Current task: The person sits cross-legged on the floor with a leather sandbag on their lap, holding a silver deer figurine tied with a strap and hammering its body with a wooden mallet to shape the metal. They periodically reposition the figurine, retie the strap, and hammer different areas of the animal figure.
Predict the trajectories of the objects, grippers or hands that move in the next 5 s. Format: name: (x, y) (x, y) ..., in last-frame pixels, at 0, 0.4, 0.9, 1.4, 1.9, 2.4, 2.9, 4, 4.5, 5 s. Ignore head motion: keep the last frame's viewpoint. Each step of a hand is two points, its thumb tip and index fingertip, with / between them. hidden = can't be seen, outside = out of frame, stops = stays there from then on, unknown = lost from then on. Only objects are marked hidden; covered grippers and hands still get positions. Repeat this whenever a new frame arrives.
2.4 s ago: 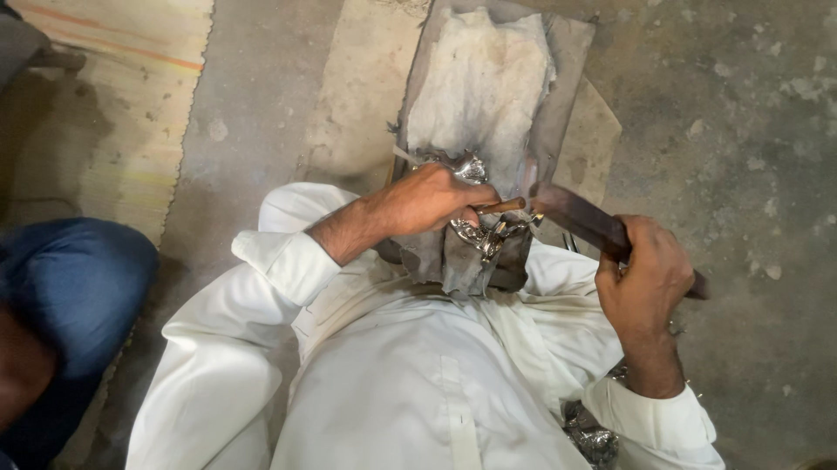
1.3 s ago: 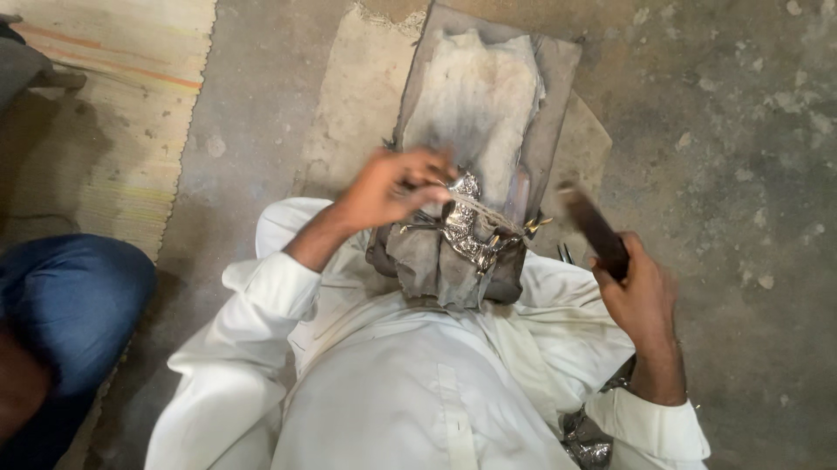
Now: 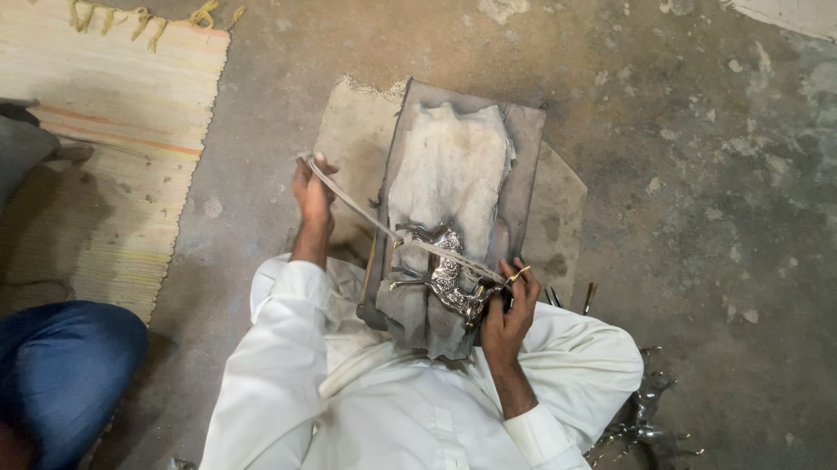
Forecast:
small brown-handled chisel: hidden (377, 251) (369, 250) (377, 279) (383, 274) (379, 304) (402, 313) (396, 331) (396, 302) (401, 301)
grey tie strap: (403, 240) (454, 255) (465, 244) (460, 283) (446, 287) (454, 294) (445, 313) (441, 327) (445, 299) (442, 299)
left hand: (318, 138)/(322, 135) (389, 260)/(387, 234) (383, 254)/(376, 253) (391, 285)/(390, 265) (387, 273)/(393, 256) (407, 304)/(389, 309) (424, 317)/(406, 310) (412, 333)/(401, 329) (413, 303)/(398, 282) (416, 300)/(402, 286)
right hand: (501, 291)/(504, 262) (517, 275)/(528, 259) (528, 237)/(538, 219) (531, 299)/(539, 286) (484, 315)/(480, 318) (527, 266)/(525, 276) (462, 327)/(478, 304) (461, 321)/(474, 313) (487, 299)/(490, 306) (456, 319)/(470, 330)

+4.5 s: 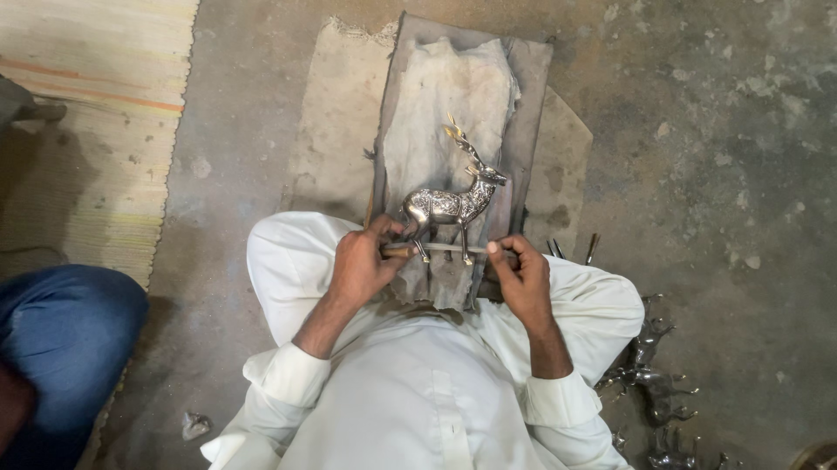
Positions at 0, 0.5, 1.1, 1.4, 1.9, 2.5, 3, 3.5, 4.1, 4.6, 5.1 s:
small brown-handled chisel: (396, 251) (402, 250) (400, 247) (399, 247) (372, 232) hidden hidden hidden hidden hidden hidden
grey tie strap: (447, 247) (445, 247) (442, 246) (441, 247) (432, 245) (387, 223) (419, 229) stops
left hand: (414, 251)/(397, 230) (417, 248)/(402, 234) (412, 250)/(397, 236) (410, 251)/(396, 237) (390, 243)/(387, 220) (292, 168)/(287, 157) (382, 179)/(392, 170) (379, 159)/(377, 154) (407, 167)/(402, 162) (403, 147)/(397, 140) (401, 158)/(398, 143)
right hand: (492, 245)/(494, 253) (459, 267)/(474, 277) (456, 261)/(472, 258) (449, 262)/(471, 248) (457, 258)/(480, 218) (452, 260)/(478, 218) (448, 257)/(475, 214) (447, 252)/(475, 210) (449, 252)/(475, 210) (444, 251)/(473, 207) (440, 253)/(469, 208)

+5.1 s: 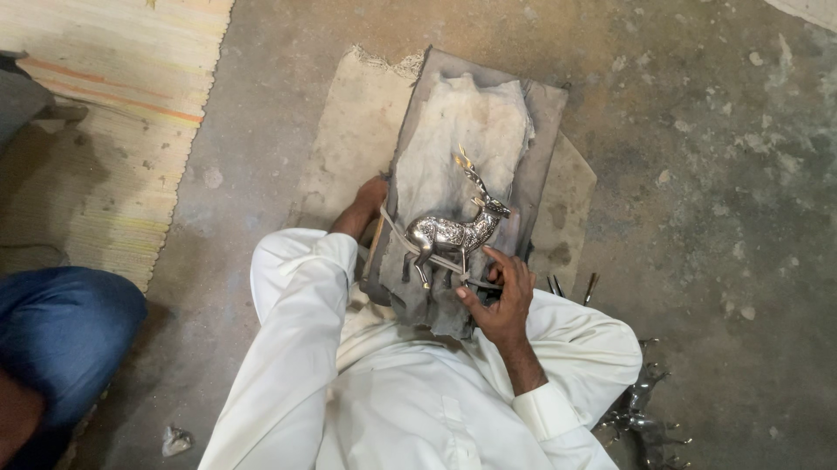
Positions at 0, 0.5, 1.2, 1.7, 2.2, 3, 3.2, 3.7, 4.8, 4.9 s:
dark wooden mallet stick: hidden hidden hidden (558, 247) (516, 155) (527, 173) (524, 165) (540, 181) (560, 209) (553, 202)
small brown-handled chisel: hidden (329, 200) (385, 182) (398, 184) (403, 190) (400, 199) (398, 194) (405, 205) (415, 220) (414, 214)
grey tie strap: (435, 260) (449, 270) stops
left hand: (417, 190)/(416, 175) (337, 182)/(336, 172) (403, 206)/(405, 182) (400, 211)/(411, 191) (397, 214)/(406, 200) (400, 217)/(401, 200) (402, 218)/(399, 199) (408, 224)/(402, 204) (415, 231)/(411, 215) (418, 231)/(409, 216)
right hand: (451, 288)/(483, 246) (523, 252)/(532, 237) (516, 239)/(500, 239) (541, 246)/(534, 232) (525, 181)/(514, 148) (529, 181)/(520, 154) (536, 187)/(524, 161) (542, 189)/(532, 163) (557, 211)/(550, 192) (558, 213)/(558, 193)

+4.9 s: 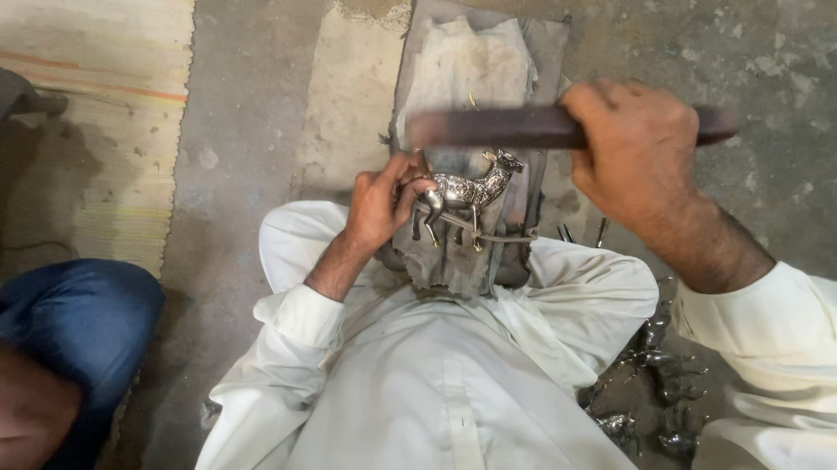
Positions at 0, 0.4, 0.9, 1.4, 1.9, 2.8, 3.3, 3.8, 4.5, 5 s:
dark wooden mallet stick: (573, 128) (582, 141) (566, 134) (577, 147) (590, 149) (600, 153) (603, 164) (591, 172) (534, 141) (523, 50)
small brown-handled chisel: (422, 163) (417, 176) (423, 172) (426, 181) (430, 185) (449, 174) (454, 172) (453, 175) (415, 125) (415, 128)
left hand: (429, 181)/(417, 166) (430, 183)/(421, 170) (425, 188)/(423, 177) (426, 192)/(424, 181) (430, 193)/(433, 180) (443, 195)/(443, 175) (444, 195)/(448, 172) (444, 197)/(443, 176) (420, 156)/(423, 133) (426, 160)/(423, 137)
right hand: (579, 140)/(578, 115) (583, 147)/(573, 122) (578, 149)/(579, 127) (584, 147)/(576, 135) (585, 156)/(579, 132) (599, 160)/(596, 137) (602, 172)/(602, 151) (591, 182)/(592, 154) (533, 178)/(550, 156) (531, 97)/(530, 55)

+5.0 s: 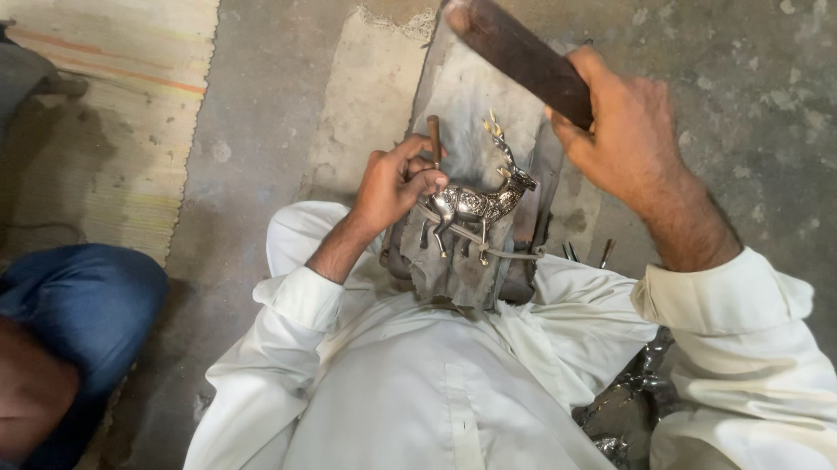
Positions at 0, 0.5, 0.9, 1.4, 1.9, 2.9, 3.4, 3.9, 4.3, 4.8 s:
dark wooden mallet stick: (549, 78) (552, 90) (584, 137) (594, 151) (602, 162) (609, 174) (591, 174) (629, 179) (634, 207) (631, 197)
small brown-handled chisel: (434, 144) (435, 153) (440, 168) (444, 181) (446, 192) (450, 190) (471, 193) (479, 197) (476, 207) (477, 196)
left hand: (443, 175)/(441, 152) (445, 183)/(439, 160) (447, 189)/(438, 167) (451, 196)/(440, 174) (453, 203)/(445, 185) (456, 211)/(445, 189) (468, 214)/(474, 190) (459, 219)/(476, 195) (452, 224)/(477, 201) (462, 219)/(472, 195)
right hand: (553, 124)/(556, 85) (567, 142)/(573, 104) (576, 146)/(562, 118) (581, 165)/(576, 133) (591, 174)/(587, 147) (598, 188)/(593, 162) (590, 191)/(602, 163) (622, 193)/(636, 173) (623, 213)/(623, 188) (619, 207)/(625, 187)

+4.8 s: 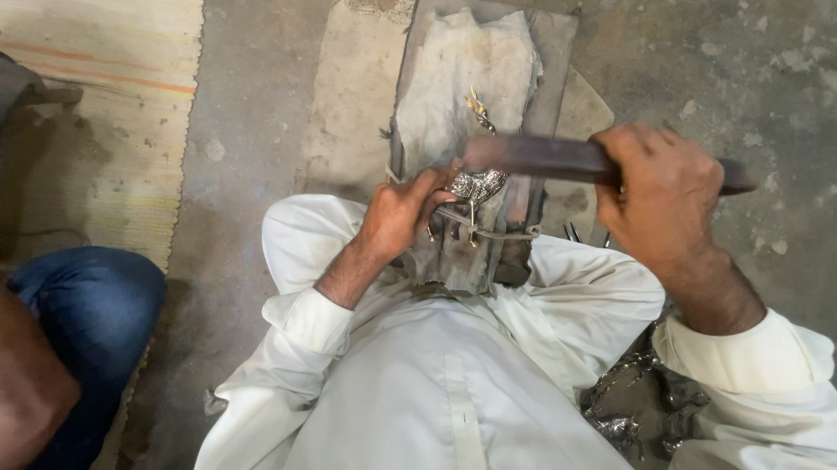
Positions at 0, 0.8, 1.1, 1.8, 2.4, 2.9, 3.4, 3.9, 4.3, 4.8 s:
dark wooden mallet stick: (607, 163) (593, 121) (588, 153) (601, 159) (585, 149) (584, 174) (640, 187) (653, 182) stops
small brown-handled chisel: (452, 174) (447, 169) (448, 169) (445, 177) (447, 167) (486, 168) (498, 179) (499, 179) (503, 176) (506, 171)
left hand: (440, 198)/(447, 172) (444, 193)/(445, 162) (442, 194)/(443, 160) (444, 189)/(441, 169) (439, 191)/(442, 161) (484, 196)/(484, 164) (481, 199)/(488, 176) (490, 199)/(489, 176) (495, 197)/(493, 170) (495, 196)/(496, 166)
right hand: (597, 174)/(599, 153) (590, 163)/(596, 133) (586, 171)/(585, 143) (592, 165)/(589, 145) (588, 172)/(584, 144) (568, 206)/(590, 182) (630, 201)/(624, 163) (639, 196)/(639, 159) (639, 191)/(639, 160) (638, 187)/(646, 159)

